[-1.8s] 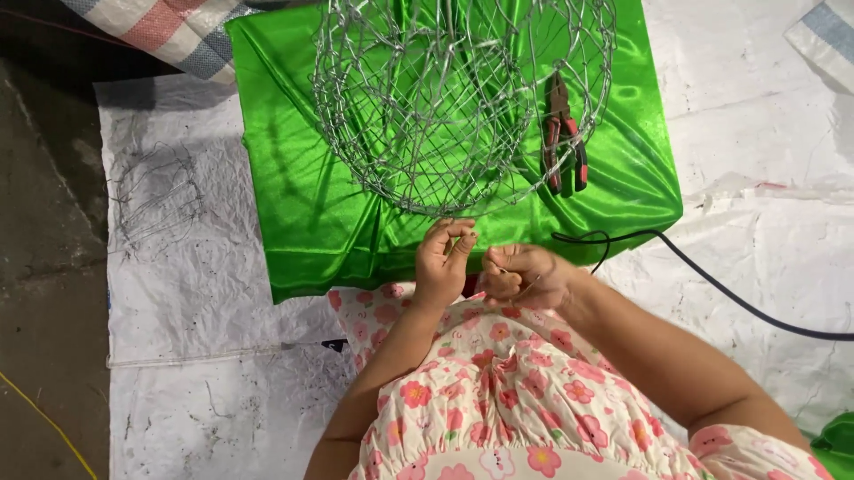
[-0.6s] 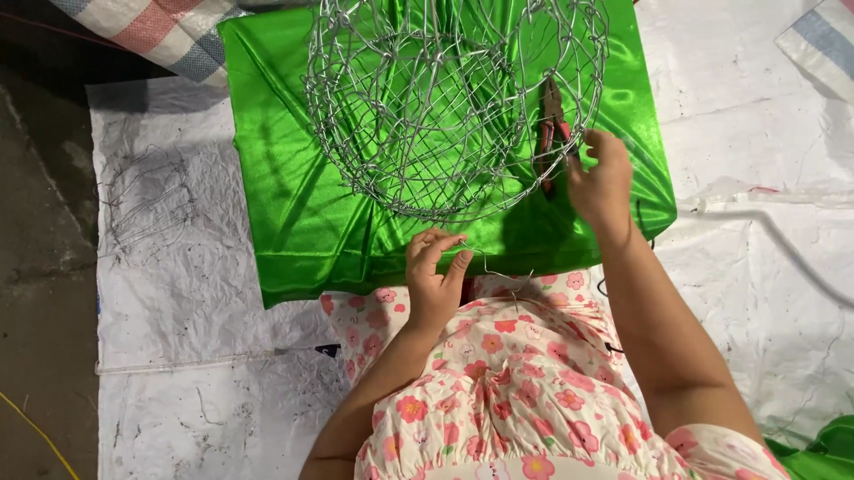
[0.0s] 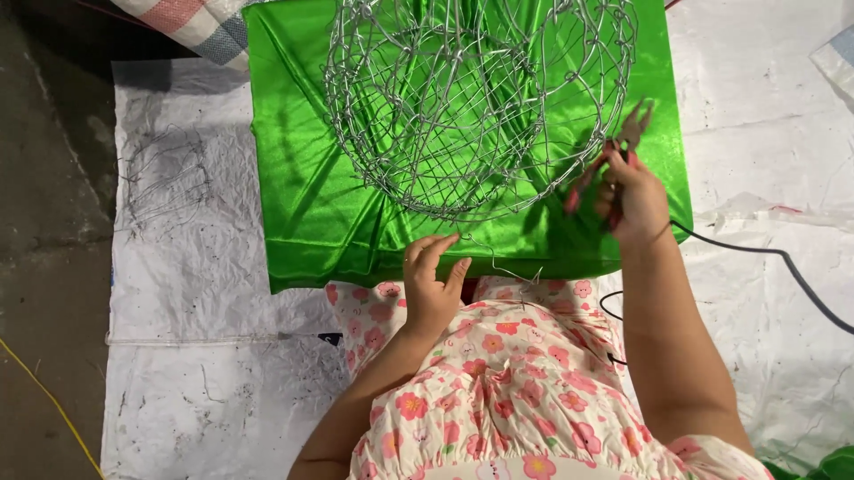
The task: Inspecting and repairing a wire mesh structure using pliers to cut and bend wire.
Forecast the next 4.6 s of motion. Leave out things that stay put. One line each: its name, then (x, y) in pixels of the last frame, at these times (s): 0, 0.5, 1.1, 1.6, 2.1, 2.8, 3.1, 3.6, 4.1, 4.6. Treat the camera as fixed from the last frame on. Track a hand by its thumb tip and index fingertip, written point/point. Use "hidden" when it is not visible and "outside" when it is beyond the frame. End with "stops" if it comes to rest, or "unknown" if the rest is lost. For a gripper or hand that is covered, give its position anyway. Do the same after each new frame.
red and black pliers: (614, 160) (559, 280) (514, 222) (518, 220) (519, 222) (522, 226) (531, 255) (529, 292) (562, 307) (557, 295)
wire mesh basket: (467, 96) (457, 87) (455, 63) (456, 64) (457, 71) (462, 71) (462, 73) (466, 90) (476, 98) (476, 98)
thin bent wire strand: (504, 269) (516, 261) (562, 214) (568, 204) (571, 206) (574, 213) (559, 215) (540, 247) (526, 264) (524, 261)
left hand: (469, 257)/(457, 236) (461, 219)/(462, 223) (480, 188)/(480, 185) (486, 194)/(492, 190) (488, 199)/(495, 191) (487, 201)/(498, 198) (488, 201)/(492, 200) (487, 221)/(496, 222) (493, 242)/(492, 234) (494, 244)/(496, 234)
right hand: (613, 154)/(614, 154) (557, 306)/(545, 269) (517, 256)/(514, 202) (511, 247)/(513, 198) (509, 255)/(512, 220) (512, 250)/(515, 218) (523, 285)/(524, 258) (534, 315)/(513, 278) (583, 342)/(548, 321) (575, 320)/(535, 299)

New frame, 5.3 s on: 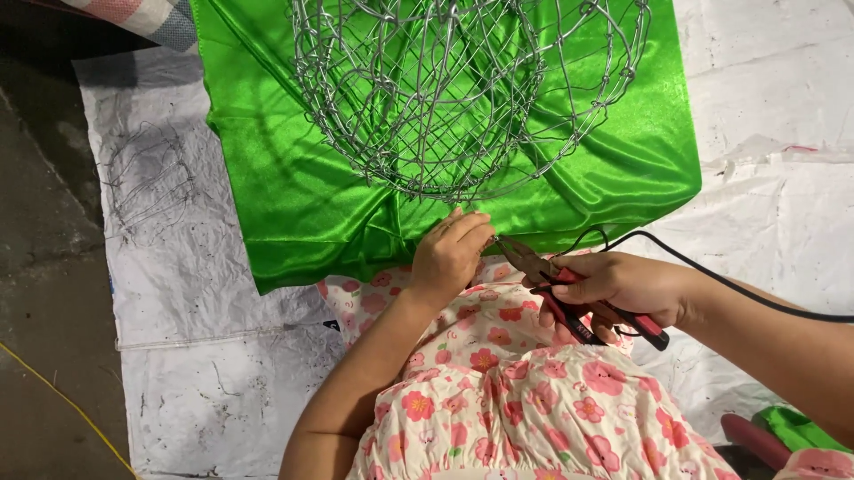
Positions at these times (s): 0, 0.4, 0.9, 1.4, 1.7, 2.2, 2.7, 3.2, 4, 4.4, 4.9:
red and black pliers: (556, 280) (547, 281) (560, 322) (767, 178) (617, 237) (444, 254) (398, 252) (387, 256) (375, 257) (370, 256) (368, 261)
wire mesh basket: (456, 73) (456, 73) (456, 73) (445, 76) (414, 57) (400, 87) (402, 72) stops
thin bent wire strand: (520, 249) (520, 250) (521, 251) (528, 242) (461, 222) (357, 265) (355, 276) (365, 268) (363, 263) (382, 277) (383, 282)
left hand: (489, 235)/(493, 229) (492, 234)/(493, 225) (501, 229)/(484, 219) (490, 215)/(474, 222) (431, 190)/(409, 185) (353, 231)/(354, 235) (367, 262)/(364, 258) (370, 261)/(369, 254) (355, 257)/(372, 280) (346, 256)/(373, 270) (353, 261)/(381, 270)
right hand: (554, 291)/(532, 280) (541, 297)/(532, 295) (584, 353)/(553, 338) (728, 221)/(742, 152) (608, 260)/(592, 224) (459, 285)/(445, 259) (421, 272)/(411, 256) (411, 270)/(391, 252) (393, 276)/(391, 267) (395, 282)/(384, 258) (389, 287)/(374, 268)

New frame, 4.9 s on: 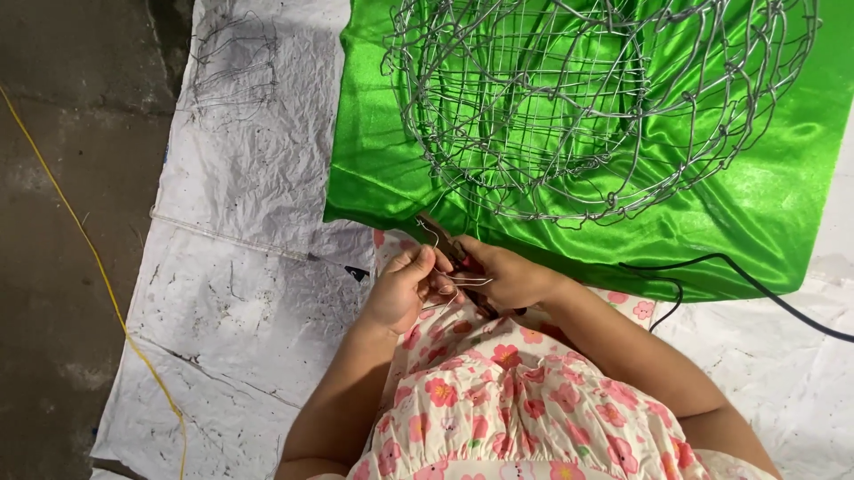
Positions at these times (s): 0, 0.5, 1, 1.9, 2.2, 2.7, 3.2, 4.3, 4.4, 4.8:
red and black pliers: (458, 257) (457, 261) (461, 265) (454, 257) (458, 249) (578, 223) stops
thin bent wire strand: (447, 276) (446, 276) (442, 272) (403, 212) (399, 223) (405, 227) (399, 223) (402, 217) (389, 223) (426, 228)
left hand: (428, 245)/(448, 264) (433, 251)/(435, 261) (447, 249)/(450, 229) (409, 196)/(420, 195) (410, 200)/(421, 196) (419, 208)/(430, 200) (419, 208)/(423, 202) (390, 206)/(401, 213) (399, 213)/(407, 218) (417, 231)/(426, 219)
right hand: (453, 284)/(442, 259) (448, 281)/(440, 266) (449, 276)/(448, 267) (447, 272)/(443, 264) (457, 276)/(453, 260) (562, 240)/(549, 217) (430, 220)/(422, 238) (419, 212)/(414, 225) (417, 212)/(413, 225) (417, 217)/(418, 231)

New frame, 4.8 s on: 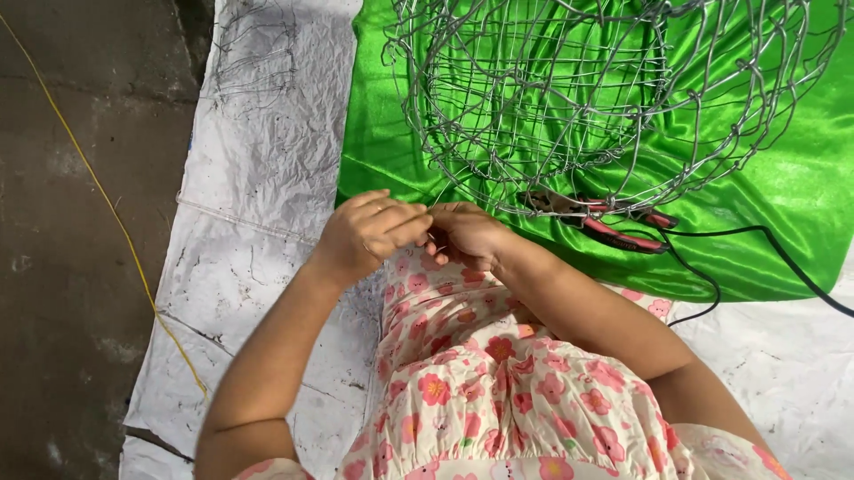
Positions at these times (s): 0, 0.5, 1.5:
thin bent wire strand: (430, 224) (458, 242) (438, 221)
left hand: (418, 229)/(428, 216) (441, 229)/(421, 233) (457, 233)/(447, 225)
right hand: (422, 212)/(422, 227) (430, 228)/(430, 239) (441, 228)/(448, 247)

